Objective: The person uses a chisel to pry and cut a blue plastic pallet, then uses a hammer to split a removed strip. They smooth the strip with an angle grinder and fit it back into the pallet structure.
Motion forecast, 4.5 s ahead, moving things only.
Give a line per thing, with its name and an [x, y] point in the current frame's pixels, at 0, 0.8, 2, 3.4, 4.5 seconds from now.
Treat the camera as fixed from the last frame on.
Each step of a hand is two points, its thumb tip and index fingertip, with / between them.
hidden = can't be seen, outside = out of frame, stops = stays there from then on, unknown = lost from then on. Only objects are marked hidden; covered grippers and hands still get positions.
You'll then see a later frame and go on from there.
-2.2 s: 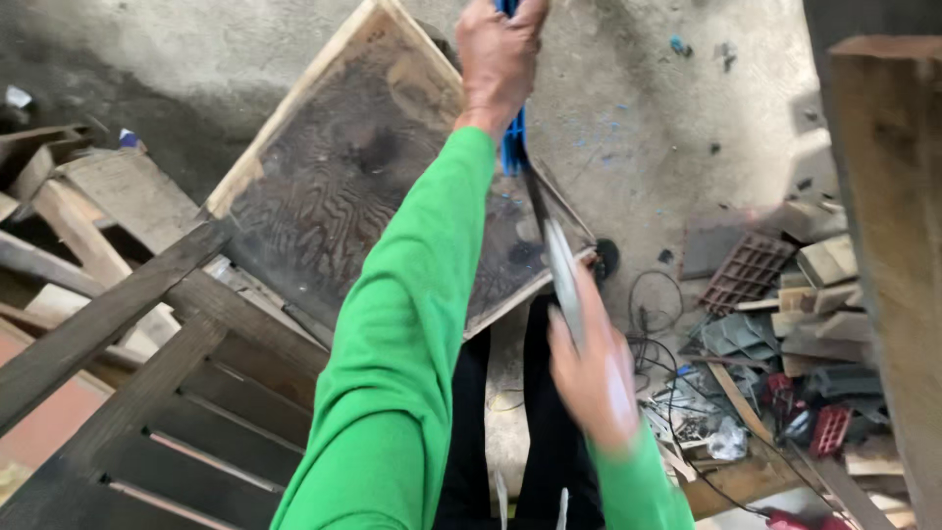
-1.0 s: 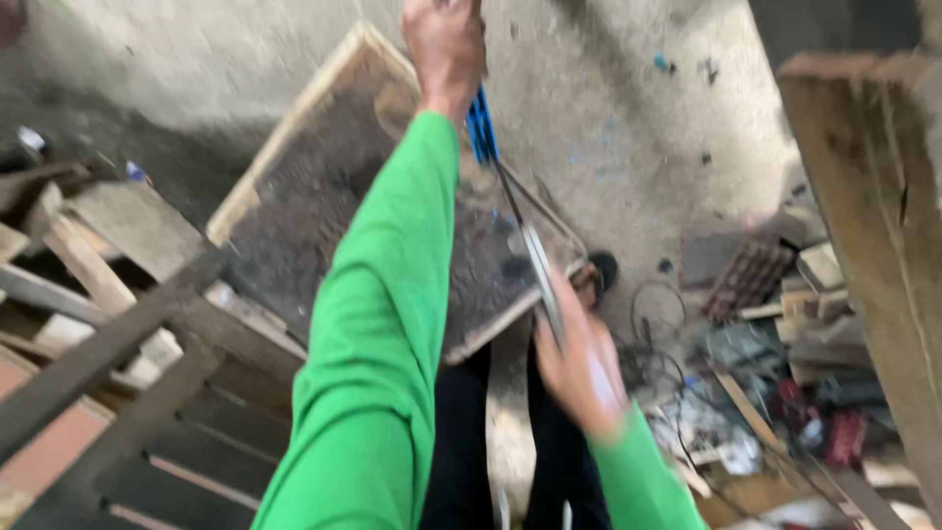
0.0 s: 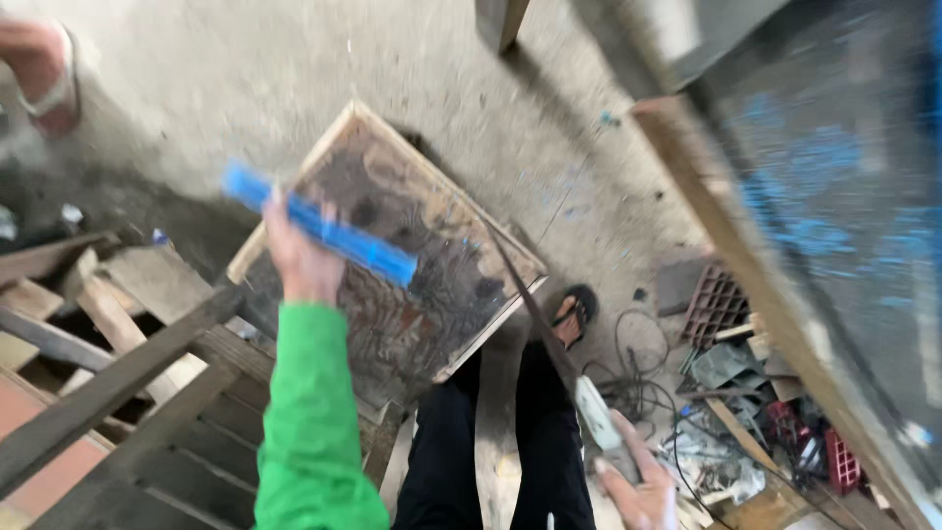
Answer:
flat blue plastic strip: [321, 225] outside outside outside outside
ribbed blue plastic offcut: [318, 233] outside outside outside outside
hand saw with grey handle: [567, 368] [669, 439] outside outside outside
left hand: [269, 195]/[297, 191] outside outside outside outside
right hand: [602, 456]/[614, 404] [714, 525]/[724, 489] outside outside outside

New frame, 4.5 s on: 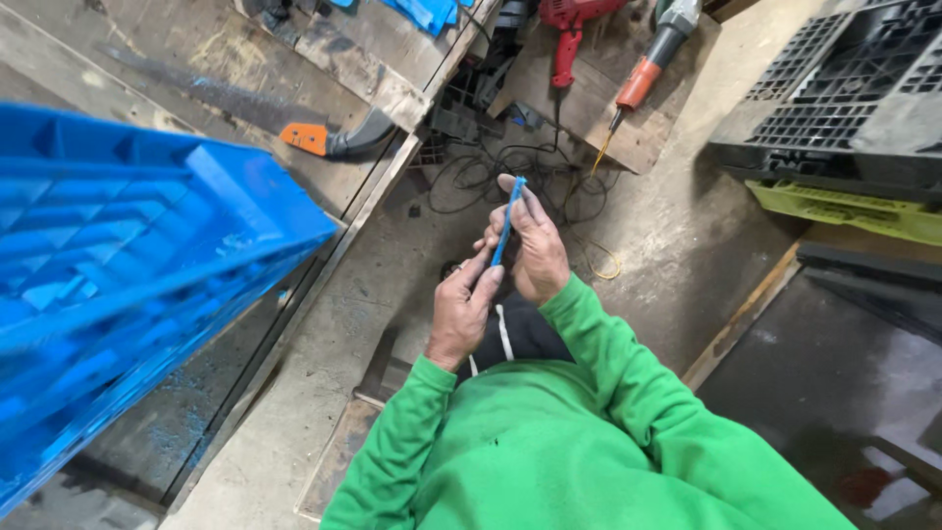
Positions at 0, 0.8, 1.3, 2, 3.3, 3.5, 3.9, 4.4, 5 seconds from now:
flat blue plastic strip: [505, 228] [649, 174] [640, 181] [594, 214] [549, 321] [451, 344] [449, 350] [458, 356] [457, 364]
orange and grey angle grinder: [658, 53] [658, 53] [658, 53] [738, 56] [633, 246] [606, 278] [559, 302] stops
left hand: [498, 272]/[492, 246] [641, 170]/[642, 173] [636, 178]/[636, 181] [617, 195]/[601, 198] [571, 328]/[545, 304] [460, 340]/[449, 330] [459, 353]/[448, 335] [470, 360]/[454, 336] [469, 366]/[457, 346]
right hand: [519, 204]/[501, 179] [677, 92]/[642, 94] [668, 105]/[635, 101] [730, 39]/[753, 52] [620, 258]/[619, 252] [598, 308]/[595, 273] [565, 352]/[556, 306] [563, 347]/[554, 296] [557, 347]/[550, 296]

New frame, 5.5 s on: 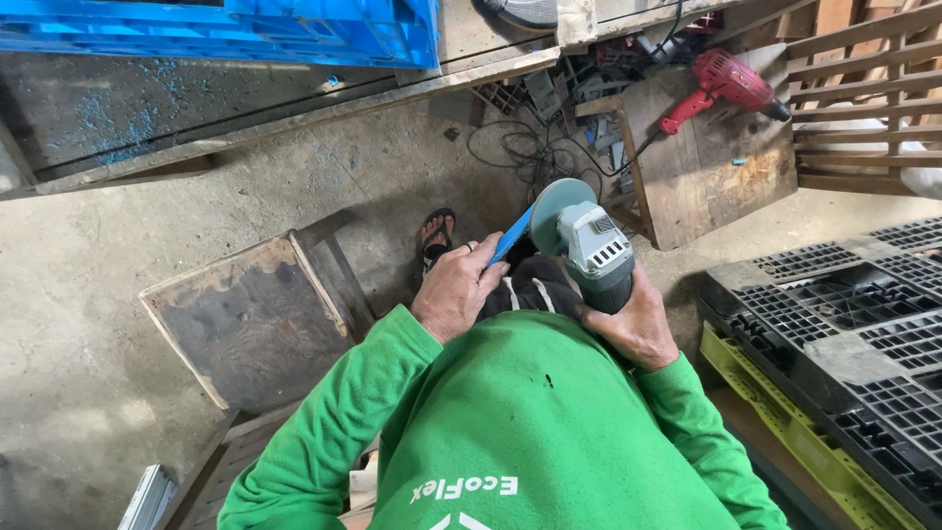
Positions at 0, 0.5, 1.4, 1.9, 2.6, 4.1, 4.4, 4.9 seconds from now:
flat blue plastic strip: [493, 256] [466, 285] [438, 305] [439, 300] [443, 277] outside [505, 81] [513, 95]
orange and grey angle grinder: [602, 268] [611, 257] [541, 259] [542, 254] [558, 241] [633, 223] [629, 206] [585, 164]
left hand: [507, 264]/[504, 236] [480, 269]/[490, 269] [441, 309]/[442, 315] [448, 310]/[446, 317] [441, 295]/[442, 299] outside [503, 108]/[489, 115] [496, 118]/[488, 131]
right hand: [581, 308]/[605, 258] [587, 298]/[606, 251] [545, 303]/[555, 248] [541, 302]/[556, 247] [556, 288]/[567, 235] [599, 241]/[620, 226] [595, 229]/[621, 214] [560, 197]/[599, 170]

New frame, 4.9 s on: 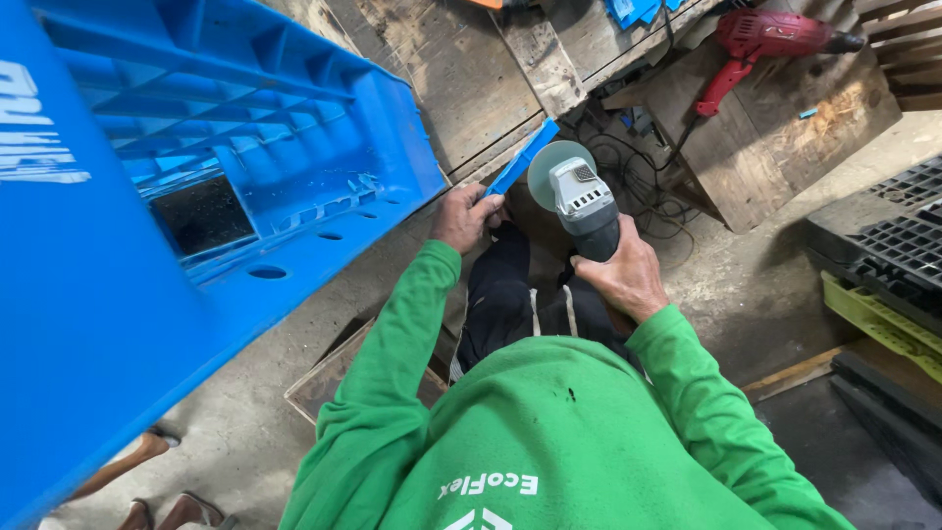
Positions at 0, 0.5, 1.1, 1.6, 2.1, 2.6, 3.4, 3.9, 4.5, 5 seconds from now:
flat blue plastic strip: [508, 174] [534, 137] [539, 125] [536, 125] [538, 128] [537, 126] [544, 121] [538, 134] stops
orange and grey angle grinder: [592, 221] [613, 190] [609, 166] [611, 162] [606, 164] [590, 168] [612, 149] [596, 163] [603, 155] [612, 153]
left hand: [498, 201]/[496, 211] [514, 162]/[507, 161] [519, 147]/[513, 150] [518, 147]/[514, 150] [519, 146]/[513, 148] [519, 146]/[511, 145] [519, 146]/[512, 151] [521, 146]/[514, 148] [519, 147]/[512, 152] [516, 151]/[510, 155]
right hand: [576, 261]/[609, 220] [590, 229]/[630, 193] [592, 204]/[631, 166] [595, 198]/[634, 162] [592, 202]/[630, 157] [583, 212]/[616, 161] [595, 189]/[635, 148] [590, 195]/[622, 148] [595, 192]/[633, 147] [600, 189]/[639, 146]

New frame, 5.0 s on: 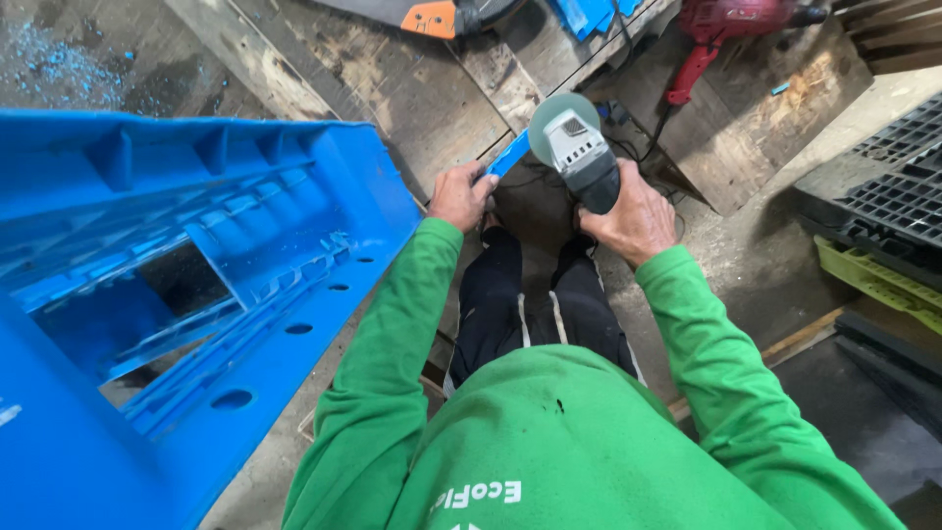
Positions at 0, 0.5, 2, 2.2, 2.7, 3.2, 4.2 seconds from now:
orange and grey angle grinder: [589, 171] [588, 174] [583, 177] [583, 186] [590, 162] [584, 167] [618, 188]
right hand: [582, 208]/[615, 162] [579, 213]/[610, 167] [572, 217]/[604, 179] [573, 219]/[605, 173] [578, 206]/[614, 164] [575, 205]/[611, 158] [596, 227]/[633, 192]

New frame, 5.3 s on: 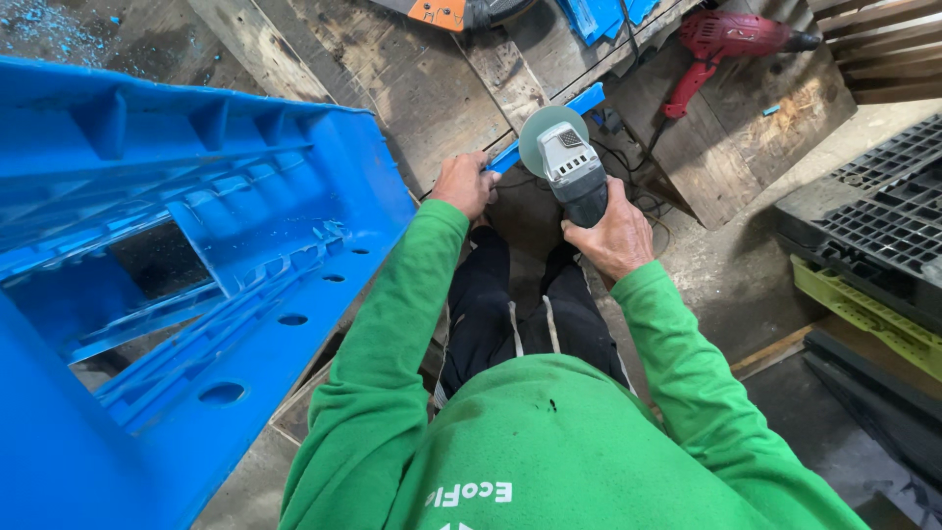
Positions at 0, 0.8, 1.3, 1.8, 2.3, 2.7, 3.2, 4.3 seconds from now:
orange and grey angle grinder: [578, 183] [591, 165] [582, 186] [585, 185] [582, 175] [583, 185] [583, 193] [598, 179]
right hand: [566, 224]/[602, 180] [576, 212]/[619, 167] [568, 226]/[604, 182] [570, 223]/[604, 178] [571, 216]/[606, 171] [573, 223]/[610, 176] [574, 231]/[608, 184] [585, 222]/[626, 180]

